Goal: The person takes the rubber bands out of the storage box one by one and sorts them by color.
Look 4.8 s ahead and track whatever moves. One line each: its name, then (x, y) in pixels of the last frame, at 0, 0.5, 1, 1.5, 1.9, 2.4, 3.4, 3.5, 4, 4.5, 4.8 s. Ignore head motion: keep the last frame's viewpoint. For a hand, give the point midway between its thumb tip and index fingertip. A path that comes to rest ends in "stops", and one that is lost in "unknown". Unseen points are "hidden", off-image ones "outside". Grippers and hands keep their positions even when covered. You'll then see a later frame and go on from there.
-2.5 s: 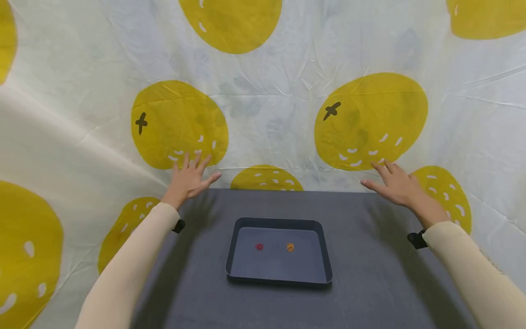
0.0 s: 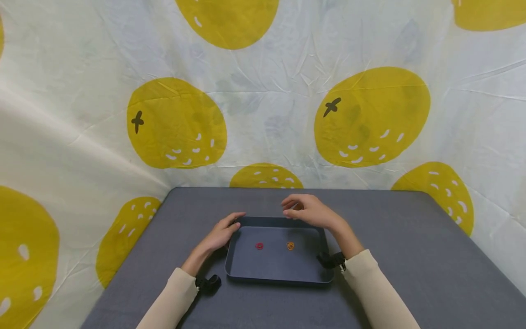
small red rubber band: hidden hidden hidden (258, 247) (258, 246) (259, 245) (278, 228) (281, 226) (304, 219) (328, 222) (340, 225)
right hand: (287, 212) (271, 227) (265, 242) (265, 246) (265, 246) (265, 244) (281, 231) (285, 229) (309, 222) (333, 224) (346, 226)

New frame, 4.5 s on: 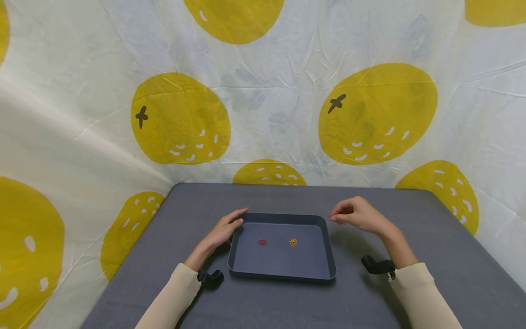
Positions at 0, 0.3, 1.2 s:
small red rubber band: (332, 218) (344, 222) (357, 231)
right hand: (337, 221) (350, 223) (363, 231)

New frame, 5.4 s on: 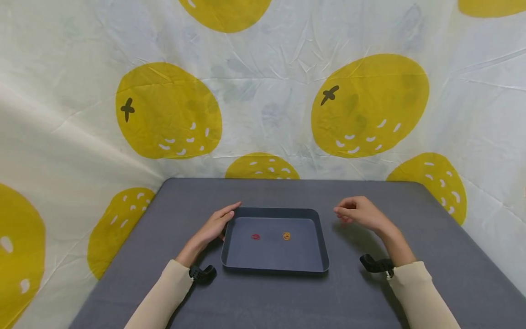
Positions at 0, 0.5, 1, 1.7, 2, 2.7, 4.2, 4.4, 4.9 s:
small red rubber band: hidden hidden hidden hidden hidden (256, 236) (267, 230) (270, 227) (284, 216)
right hand: (340, 213) (316, 206) (289, 205) (267, 223) (264, 232) (263, 238) (272, 230) (275, 228) (289, 219)

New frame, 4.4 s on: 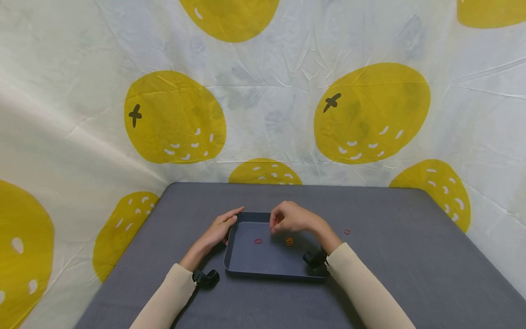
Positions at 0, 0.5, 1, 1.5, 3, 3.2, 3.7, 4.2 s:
small red rubber band: (272, 232) (286, 222) (307, 218) (324, 219) (356, 228) (357, 230) stops
right hand: (277, 233) (291, 225) (312, 221) (331, 222) (363, 230) (363, 232) stops

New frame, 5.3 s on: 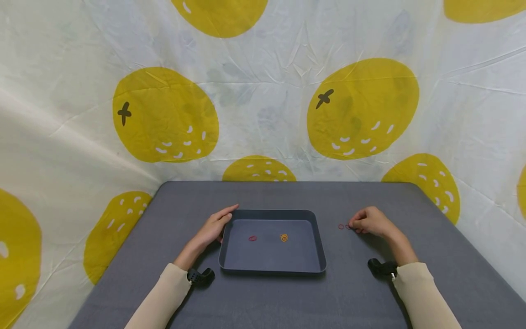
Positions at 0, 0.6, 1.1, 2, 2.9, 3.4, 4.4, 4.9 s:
right hand: (357, 227) (357, 227) (357, 225) (350, 217) (332, 215) (315, 209) (269, 224) (258, 234)

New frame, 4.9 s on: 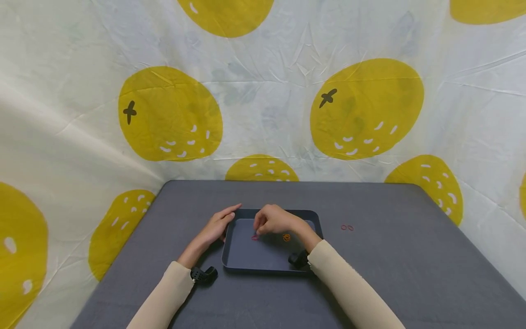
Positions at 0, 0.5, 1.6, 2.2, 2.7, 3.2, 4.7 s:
small red rubber band: (255, 238) (255, 237) (255, 238) (255, 238) (256, 238) (256, 237) (274, 226)
right hand: (261, 233) (260, 238) (260, 239) (260, 239) (262, 239) (262, 238) (279, 227)

